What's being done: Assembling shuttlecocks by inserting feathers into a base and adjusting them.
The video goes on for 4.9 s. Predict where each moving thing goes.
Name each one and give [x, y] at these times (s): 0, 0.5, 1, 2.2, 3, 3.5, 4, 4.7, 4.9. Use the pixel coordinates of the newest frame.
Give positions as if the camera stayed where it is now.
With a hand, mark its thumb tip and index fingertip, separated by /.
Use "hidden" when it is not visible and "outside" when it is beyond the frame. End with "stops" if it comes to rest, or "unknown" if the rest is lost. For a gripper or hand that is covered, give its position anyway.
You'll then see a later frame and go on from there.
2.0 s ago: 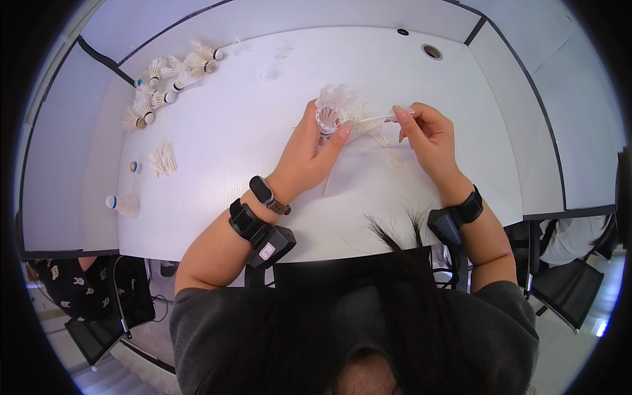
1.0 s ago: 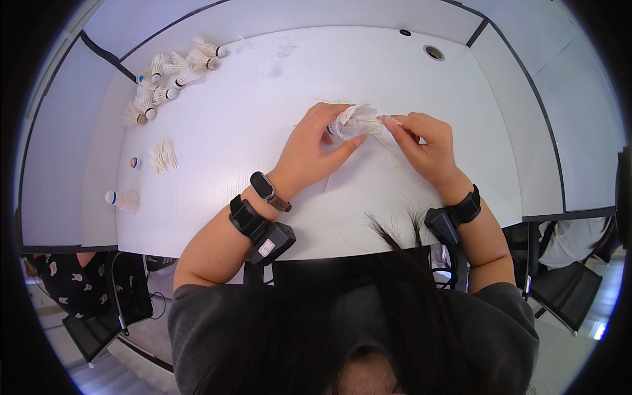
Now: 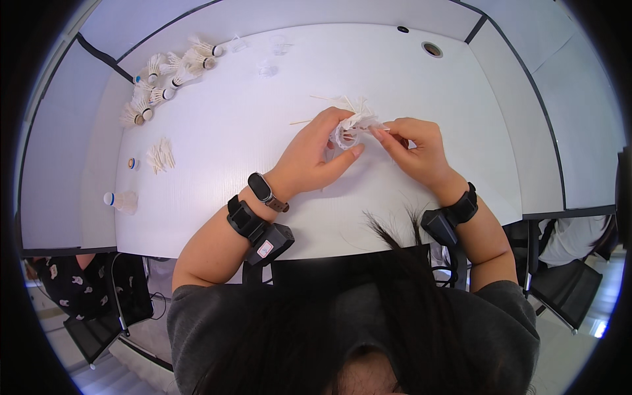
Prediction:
partly assembled shuttlecock: [353, 130] [352, 131] [352, 136] [312, 100] [307, 93] [369, 148] [392, 192] [394, 190] [391, 132]
left hand: [358, 147]/[357, 120] [356, 146]/[356, 121] [354, 150]/[361, 121] [332, 113]/[324, 94] [321, 97]/[314, 90] [356, 153]/[363, 124] [375, 169]/[392, 169] [372, 170]/[397, 164] [370, 131]/[398, 110]
right hand: [376, 131]/[374, 127] [373, 133]/[372, 132] [367, 137]/[373, 142] [398, 112]/[378, 115] [364, 157]/[366, 117] [370, 146]/[366, 113] [371, 144]/[368, 114] [375, 139]/[372, 109] [378, 134]/[374, 115]

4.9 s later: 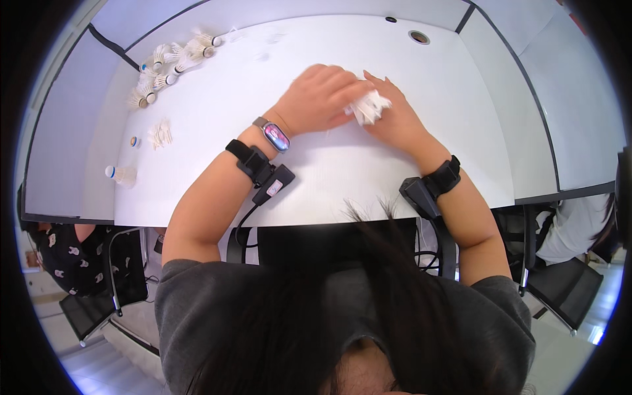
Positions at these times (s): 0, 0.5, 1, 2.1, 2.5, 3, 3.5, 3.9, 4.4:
partly assembled shuttlecock: [366, 107] [355, 89] [326, 68] [334, 76] [344, 80] [347, 80] [345, 76] [344, 78] [351, 81]
white feather: hidden hidden [353, 81] [357, 81] [367, 84] [359, 87] [366, 85] [367, 82] [368, 88]
left hand: [348, 108]/[370, 84] [339, 96]/[355, 69] [329, 74]/[324, 51] [340, 85]/[330, 61] [352, 96]/[342, 68] [354, 93]/[344, 63] [349, 87]/[340, 61] [348, 87]/[341, 61] [351, 90]/[345, 64]
right hand: [360, 113]/[355, 96] [364, 92]/[362, 80] [361, 87]/[358, 73] [365, 85]/[358, 73] [378, 84]/[375, 74] [373, 92]/[367, 80] [377, 90]/[372, 83] [372, 90]/[369, 87] [368, 91]/[369, 94]

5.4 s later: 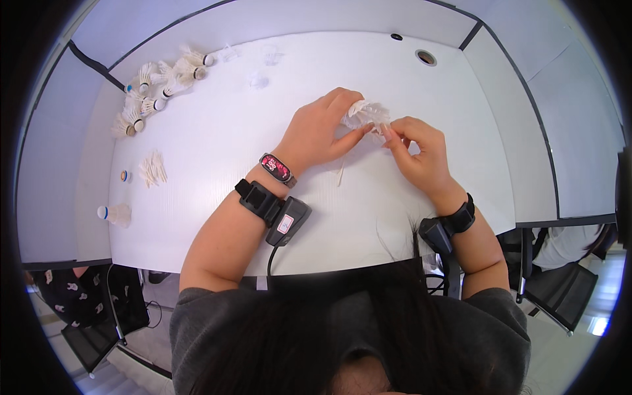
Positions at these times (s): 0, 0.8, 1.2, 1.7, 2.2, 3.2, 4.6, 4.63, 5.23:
partly assembled shuttlecock: [366, 116] [366, 120] [339, 88] [330, 84] [335, 88] [350, 125] [350, 102] [351, 103] [356, 110]
left hand: [364, 125]/[358, 97] [366, 130]/[362, 101] [353, 105]/[334, 83] [348, 96]/[327, 84] [350, 102]/[333, 85] [352, 128]/[349, 116] [341, 109]/[339, 82] [342, 110]/[340, 83] [353, 112]/[341, 89]
right hand: [384, 130]/[384, 131] [384, 127]/[383, 133] [370, 152]/[377, 118] [362, 162]/[366, 133] [365, 157]/[369, 130] [391, 135]/[377, 125] [395, 128]/[383, 117] [395, 130]/[382, 118] [396, 125]/[384, 112]

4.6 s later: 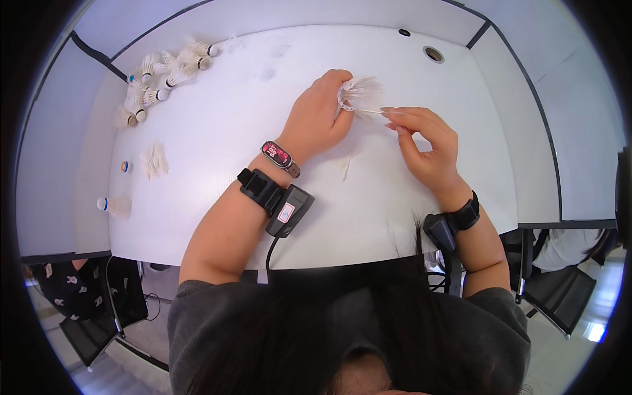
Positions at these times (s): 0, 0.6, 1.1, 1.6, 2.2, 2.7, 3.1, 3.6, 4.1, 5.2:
partly assembled shuttlecock: [357, 96] [362, 103] [366, 111] [366, 111] [366, 113] [364, 116] [364, 119] [363, 117] [366, 117] [359, 107]
white feather: [379, 113] [384, 112] [380, 118] [387, 124] [385, 122] [383, 125] [384, 125] [382, 124] [381, 120] [371, 120]
left hand: [348, 102]/[346, 75] [359, 105]/[348, 81] [363, 115]/[358, 92] [363, 114]/[363, 93] [363, 114]/[369, 95] [361, 116]/[370, 100] [361, 115]/[370, 100] [359, 115]/[369, 100] [357, 117]/[370, 100] [351, 109]/[358, 93]
right hand: [401, 124]/[389, 112] [403, 118]/[391, 105] [397, 127]/[383, 115] [393, 121]/[401, 119] [390, 123]/[389, 123] [387, 125]/[387, 128] [388, 126]/[387, 131] [384, 127]/[387, 132] [382, 129]/[383, 136] [377, 124]/[379, 125]

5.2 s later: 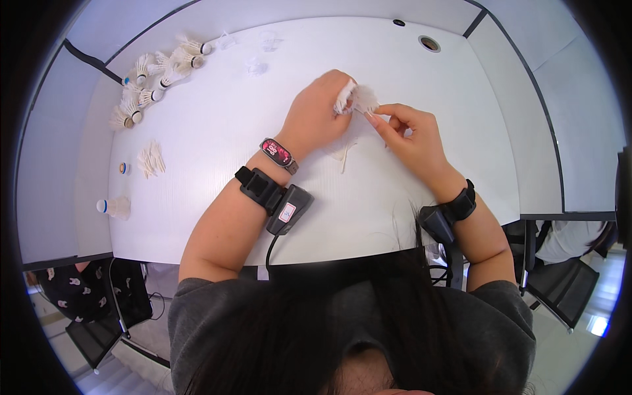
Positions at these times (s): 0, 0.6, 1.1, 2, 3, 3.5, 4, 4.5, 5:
partly assembled shuttlecock: [354, 99] [327, 76] [337, 80] [338, 81] [335, 85] [338, 85] [333, 78] [347, 84] [360, 101]
white feather: hidden hidden [361, 111] [369, 104] [358, 113] [364, 112] [376, 115] [373, 120] [382, 115]
left hand: [346, 101]/[353, 85] [336, 82]/[326, 68] [348, 92]/[338, 78] [354, 86]/[342, 72] [356, 93]/[346, 83] [369, 98]/[365, 87] [359, 91]/[343, 59] [350, 105]/[352, 71] [355, 113]/[358, 87]
right hand: [373, 115]/[375, 116] [360, 153]/[360, 118] [370, 139]/[369, 117] [388, 113]/[379, 102] [374, 121]/[369, 110] [375, 121]/[370, 97] [382, 115]/[380, 110] [379, 124]/[370, 110] [390, 122]/[380, 105]

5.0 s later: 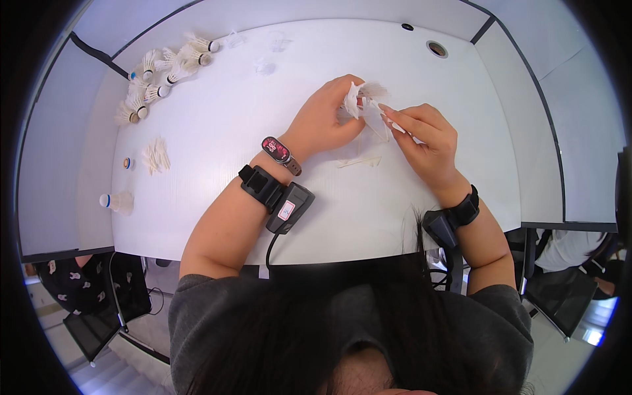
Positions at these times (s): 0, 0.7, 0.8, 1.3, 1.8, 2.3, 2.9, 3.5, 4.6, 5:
partly assembled shuttlecock: [365, 104] [362, 105] [361, 109] [367, 115] [364, 115] [366, 113] [370, 119] [371, 108] [349, 83] [353, 87]
left hand: [361, 116]/[365, 90] [357, 113]/[363, 89] [355, 113]/[363, 91] [362, 121]/[367, 97] [357, 118]/[362, 97] [371, 124]/[368, 104] [373, 133]/[368, 108] [381, 122]/[369, 96] [363, 92]/[352, 75] [362, 96]/[355, 82]
right hand: [395, 126]/[386, 109] [388, 126]/[377, 109] [386, 129]/[376, 111] [385, 127]/[379, 116] [390, 117]/[393, 115] [391, 116]/[391, 118] [390, 118]/[390, 121] [395, 109]/[390, 107] [383, 130]/[391, 110] [396, 120]/[391, 104]

